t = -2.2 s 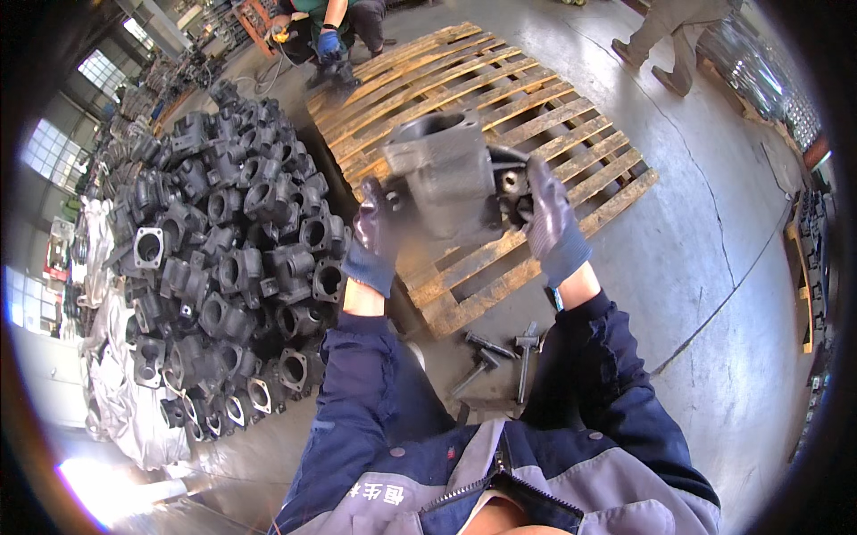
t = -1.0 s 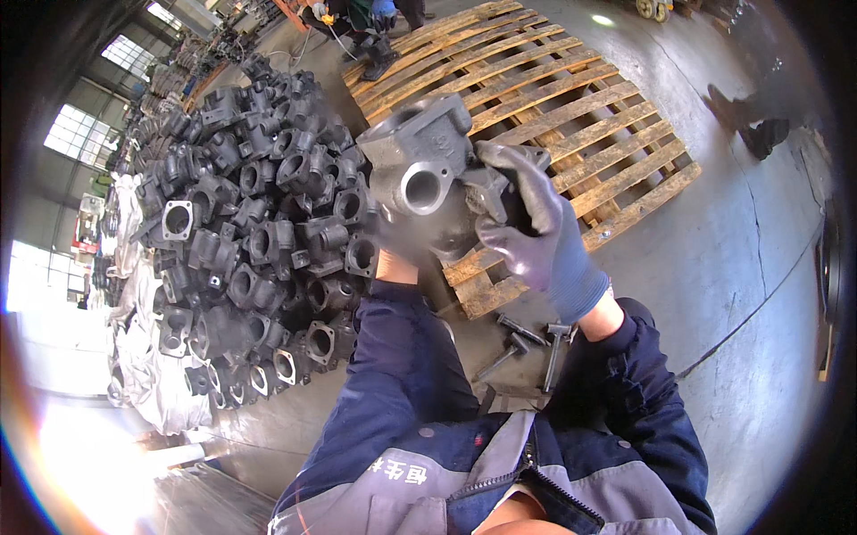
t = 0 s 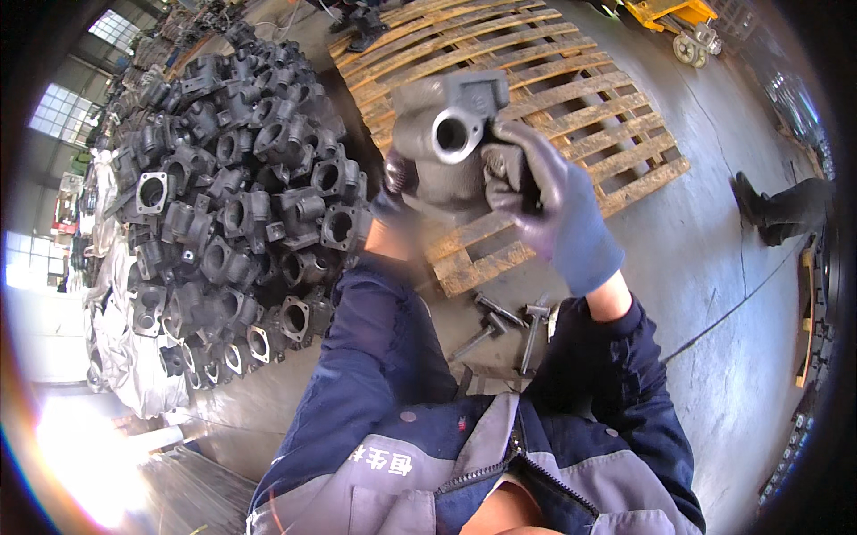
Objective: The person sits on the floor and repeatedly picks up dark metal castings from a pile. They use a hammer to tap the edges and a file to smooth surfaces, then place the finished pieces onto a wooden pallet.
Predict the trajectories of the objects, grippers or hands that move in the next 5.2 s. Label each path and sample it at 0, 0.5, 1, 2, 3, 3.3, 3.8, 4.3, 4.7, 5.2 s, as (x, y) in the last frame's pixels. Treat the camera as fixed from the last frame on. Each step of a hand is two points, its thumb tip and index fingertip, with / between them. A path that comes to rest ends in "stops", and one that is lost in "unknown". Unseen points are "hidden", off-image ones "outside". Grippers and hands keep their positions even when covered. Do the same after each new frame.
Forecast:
dark metal flanged casting: (449, 147) (504, 192) (488, 246) (480, 232) (457, 236) (469, 237) (464, 236) (472, 251) stops
left hand: (405, 126)/(446, 143) (449, 139)/(454, 169) (463, 201)/(466, 223) (496, 259)/(486, 224) (425, 242)/(425, 230) (429, 237)/(422, 218) (470, 250)/(465, 236) (447, 271)/(452, 261) (446, 280)/(452, 267) (451, 276)/(451, 257)
right hand: (498, 199)/(501, 128) (565, 164)/(553, 169) (523, 240)/(523, 248) (480, 337)/(485, 338) (473, 341)/(474, 341) (473, 338)/(474, 340) (464, 337)/(466, 339) (479, 325)/(480, 326) (505, 252)/(509, 252) (518, 265)/(510, 273)

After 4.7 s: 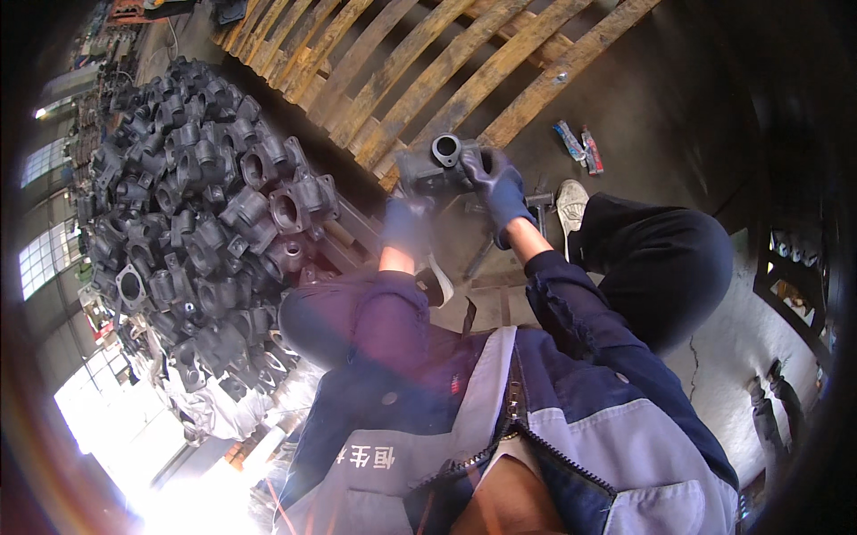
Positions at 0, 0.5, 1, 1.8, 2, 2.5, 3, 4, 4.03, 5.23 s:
dark metal flanged casting: (439, 169) (445, 164) (458, 171) (455, 157) (464, 154) (461, 152) (464, 148) (450, 163) (447, 159) (428, 188)
metal-handled hammer: (541, 214) (546, 218) (550, 221) (478, 177) (494, 168) (479, 169) (488, 177) (556, 218) (550, 214) (523, 233)
left hand: (424, 203)/(425, 186) (430, 195)/(423, 174) (443, 191)/(437, 173) (447, 181)/(437, 163) (453, 176)/(441, 159) (442, 168)/(428, 157) (450, 175)/(439, 160) (433, 184)/(423, 160) (428, 183)/(422, 162) (397, 183)/(396, 182)
right hand: (466, 156)/(476, 152) (495, 160)/(493, 169) (547, 240)/(551, 245) (491, 186)/(485, 206) (501, 185)/(493, 206) (489, 176)/(485, 201) (494, 185)/(490, 211) (547, 225)/(552, 229) (541, 216)/(548, 218) (470, 174)/(454, 175)

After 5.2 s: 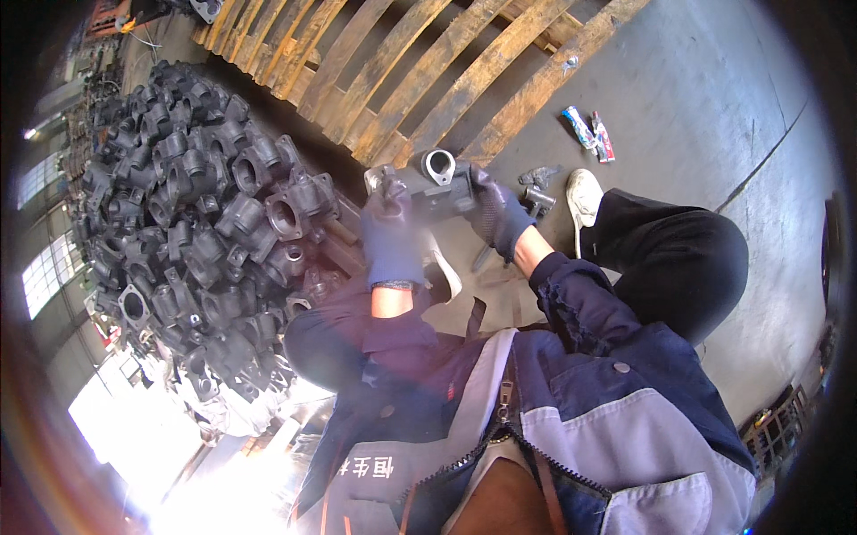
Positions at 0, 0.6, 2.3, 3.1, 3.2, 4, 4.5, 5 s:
dark metal flanged casting: (428, 190) (429, 206) (466, 160) (441, 132) (439, 134) (445, 131) (332, 45) (275, 6)
left hand: (395, 187)/(393, 184) (380, 190)/(393, 196) (479, 173)/(463, 164) (216, 217)/(222, 185) (207, 193)/(196, 176) (240, 161)/(238, 149) (268, 144)/(257, 137) (269, 157)/(267, 152)
right hand: (472, 171)/(455, 173) (474, 176)/(456, 196) (526, 133)/(520, 116) (446, 176)/(448, 172) (445, 188)/(445, 184) (448, 176)/(459, 164) (306, 42)/(316, 26) (326, 87)/(339, 70)

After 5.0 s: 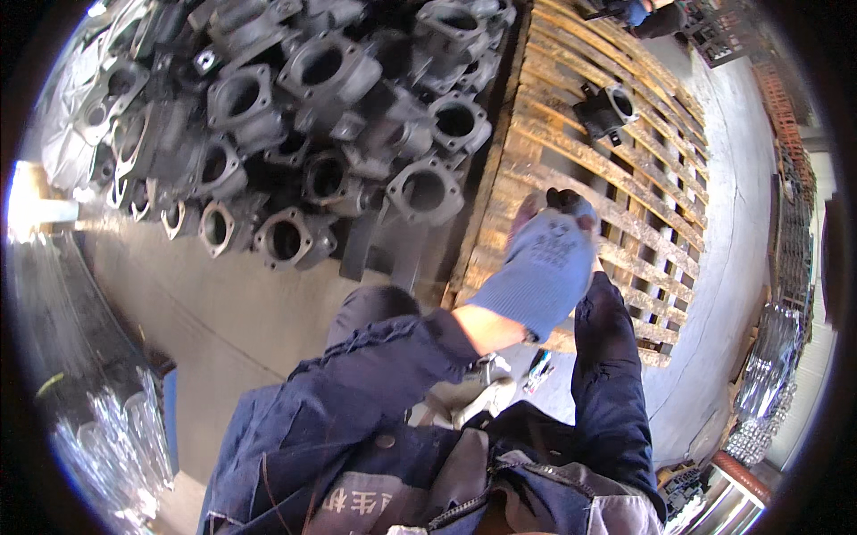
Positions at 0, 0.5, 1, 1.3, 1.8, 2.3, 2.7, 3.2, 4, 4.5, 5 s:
dark metal flanged casting: (426, 193) (426, 193) (427, 204) (464, 241) (538, 318) (556, 318) (531, 314) (521, 311) (513, 298) (524, 302) (525, 305)
small flat metal scraper: (495, 360) (495, 360) (495, 360) (495, 360) (495, 360) (495, 360) (495, 360) (495, 360) (490, 352) (517, 359) (547, 366)
left hand: (569, 244)/(555, 219) (590, 245)/(579, 223) (599, 249)/(592, 233) (597, 226)/(588, 215) (552, 217)/(545, 210) (591, 198)/(589, 177) (581, 226)/(579, 215) (512, 318)/(493, 295) (506, 281)/(525, 259) (507, 286)/(527, 267) (516, 289)/(533, 267)
right hand: (546, 196)/(553, 197) (411, 227)/(422, 192) (405, 228)/(417, 217) (460, 263)/(479, 252) (580, 325)/(565, 313) (548, 325)/(548, 329) (497, 321)/(503, 329) (497, 375)/(495, 375) (493, 354)/(489, 361) (473, 350)/(475, 348) (551, 365)/(545, 356)

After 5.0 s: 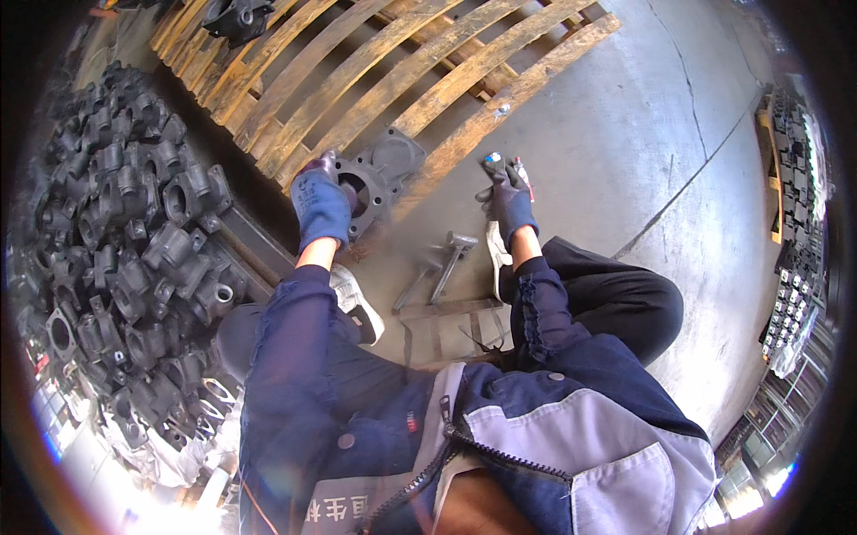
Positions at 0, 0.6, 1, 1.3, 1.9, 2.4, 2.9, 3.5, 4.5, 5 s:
small flat metal scraper: (494, 174) (513, 133) (508, 122) (507, 119) (448, 153) (416, 158) (408, 159) (405, 155) (405, 153) (410, 144)
right hand: (498, 167)/(487, 166) (516, 133)/(515, 133) (514, 135)/(514, 135) (514, 135)/(513, 133) (458, 144)/(453, 140) (430, 167)/(416, 157) (426, 167)/(413, 161) (429, 156)/(415, 153) (428, 160)/(408, 156) (436, 143)/(418, 143)

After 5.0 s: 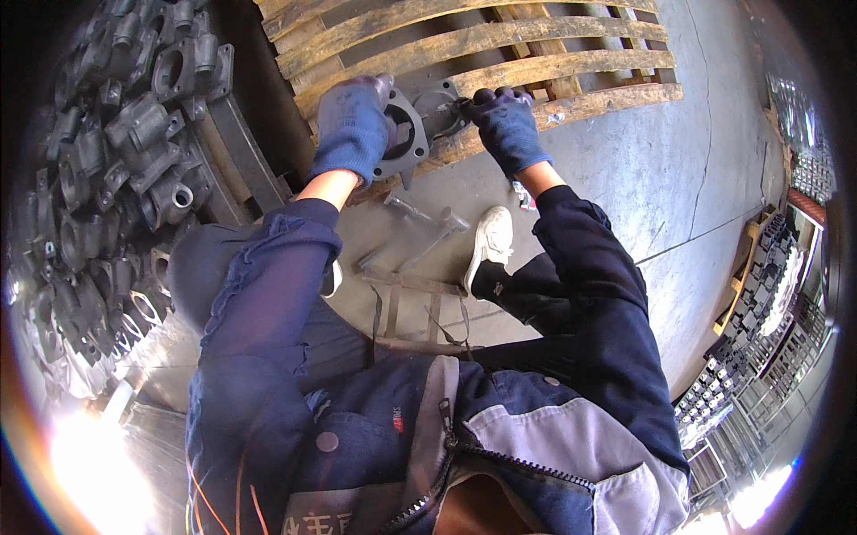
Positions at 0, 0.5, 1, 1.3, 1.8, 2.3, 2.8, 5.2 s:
small flat metal scraper: (459, 106) (459, 105) (458, 103) (463, 107) (454, 108) (554, 143) (554, 130) (436, 119)
right hand: (481, 116)/(463, 108) (484, 118)/(463, 109) (478, 117)/(460, 108) (485, 121)/(463, 110) (477, 126)/(460, 113) (548, 151)/(550, 145) (554, 148)/(556, 134) (443, 142)/(441, 122)

